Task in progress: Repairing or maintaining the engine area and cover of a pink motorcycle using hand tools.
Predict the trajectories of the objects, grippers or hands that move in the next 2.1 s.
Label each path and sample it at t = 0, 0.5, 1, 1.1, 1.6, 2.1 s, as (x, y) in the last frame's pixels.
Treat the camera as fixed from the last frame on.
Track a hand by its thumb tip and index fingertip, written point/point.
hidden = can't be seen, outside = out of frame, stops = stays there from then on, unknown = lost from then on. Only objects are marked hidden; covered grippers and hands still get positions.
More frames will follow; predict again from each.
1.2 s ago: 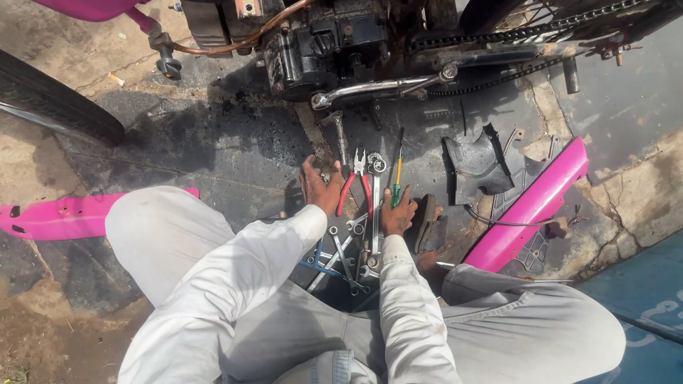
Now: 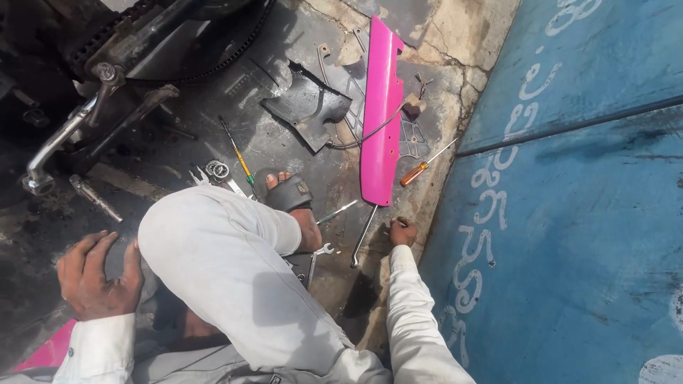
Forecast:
orange-handled screwdriver: (427, 164) (433, 148) (478, 58) (450, 2) (38, 243) (51, 228)
left hand: (131, 248)/(114, 246) (161, 276)/(145, 264) (161, 265)/(147, 243) (156, 260)/(141, 234) (80, 213)/(110, 197) (89, 211)/(103, 193)
right hand: (390, 217)/(393, 216) (406, 168)/(412, 165) (438, 82)/(426, 77) (424, 48)/(404, 42) (52, 261)/(61, 236) (78, 238)/(87, 220)

